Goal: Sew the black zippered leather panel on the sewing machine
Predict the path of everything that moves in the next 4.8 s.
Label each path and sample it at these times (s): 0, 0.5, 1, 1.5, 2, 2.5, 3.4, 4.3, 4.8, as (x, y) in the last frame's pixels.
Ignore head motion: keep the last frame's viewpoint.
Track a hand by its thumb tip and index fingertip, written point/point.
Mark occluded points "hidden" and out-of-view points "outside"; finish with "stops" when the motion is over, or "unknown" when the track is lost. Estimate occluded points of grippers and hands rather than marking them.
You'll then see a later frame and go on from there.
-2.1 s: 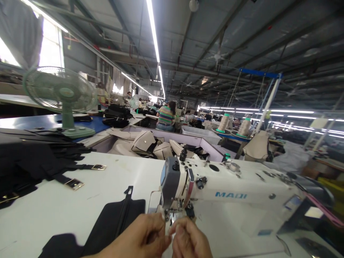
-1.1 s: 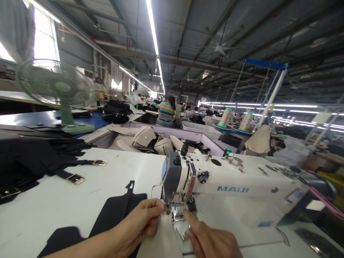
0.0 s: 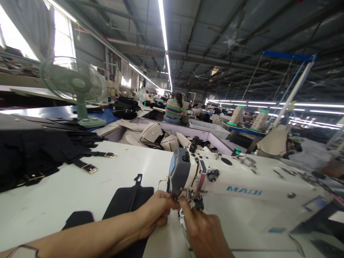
beige leather bag panel: (166, 238) (170, 232) (169, 247) (168, 242) (171, 239) (170, 239) (169, 242) (171, 234) (169, 235)
left hand: (180, 205)/(173, 206) (174, 253)/outside (177, 220)/(177, 228) (168, 207)/(172, 211) (173, 213)/(179, 211) (171, 208)/(173, 210) (169, 206)/(171, 211) (174, 221)/(183, 214) (173, 214)/(173, 211)
right hand: (190, 211)/(180, 196) (184, 222)/(182, 224) unknown

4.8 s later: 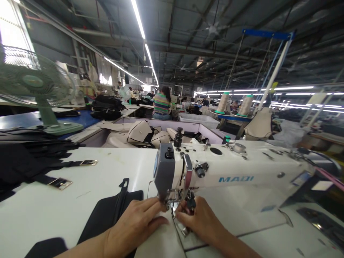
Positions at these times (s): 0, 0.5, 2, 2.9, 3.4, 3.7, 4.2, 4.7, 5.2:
left hand: (165, 218)/(165, 214) (160, 210)/(161, 207) (164, 220)/(175, 215) (162, 208)/(167, 212) (159, 205)/(160, 211) (159, 206)/(161, 212) (160, 207)/(164, 211) (162, 205)/(165, 209) (161, 215)/(165, 211)
right hand: (180, 215)/(181, 217) (173, 207)/(176, 203) (174, 219)/(175, 228) unknown

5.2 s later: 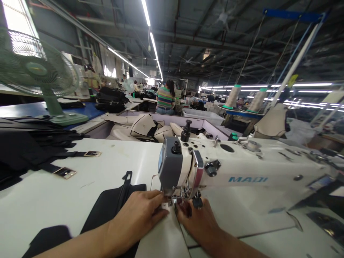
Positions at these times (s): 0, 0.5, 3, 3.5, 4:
beige leather bag panel: (164, 239) (171, 249) hidden outside outside
left hand: (165, 211)/(169, 206) (168, 230)/(176, 215) unknown
right hand: (182, 205)/(183, 213) (201, 207)/(202, 209) unknown

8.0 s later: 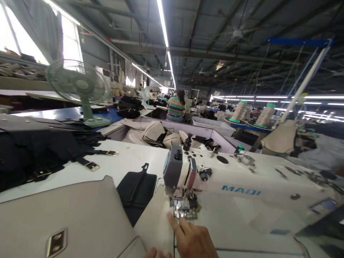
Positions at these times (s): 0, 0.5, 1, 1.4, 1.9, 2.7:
beige leather bag panel: (89, 224) (97, 213) (98, 206) (94, 204) (93, 205) (99, 182)
right hand: (181, 230)/(170, 214) (172, 230)/(169, 216) (179, 224)/(170, 215) (173, 224)/(172, 222) (171, 223)/(170, 230) (174, 223)/(168, 219)

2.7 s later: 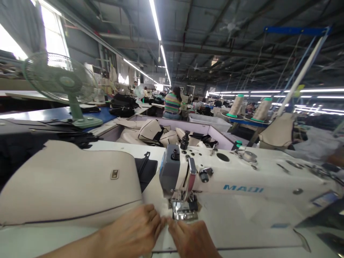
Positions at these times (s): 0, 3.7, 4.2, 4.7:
beige leather bag panel: (89, 188) outside outside hidden
metal swing-away seam guide: (185, 211) (185, 211) (184, 209) (182, 204)
right hand: (174, 226)/(167, 222) outside/(97, 239) (187, 220)/(184, 220) (175, 205)/(176, 203)

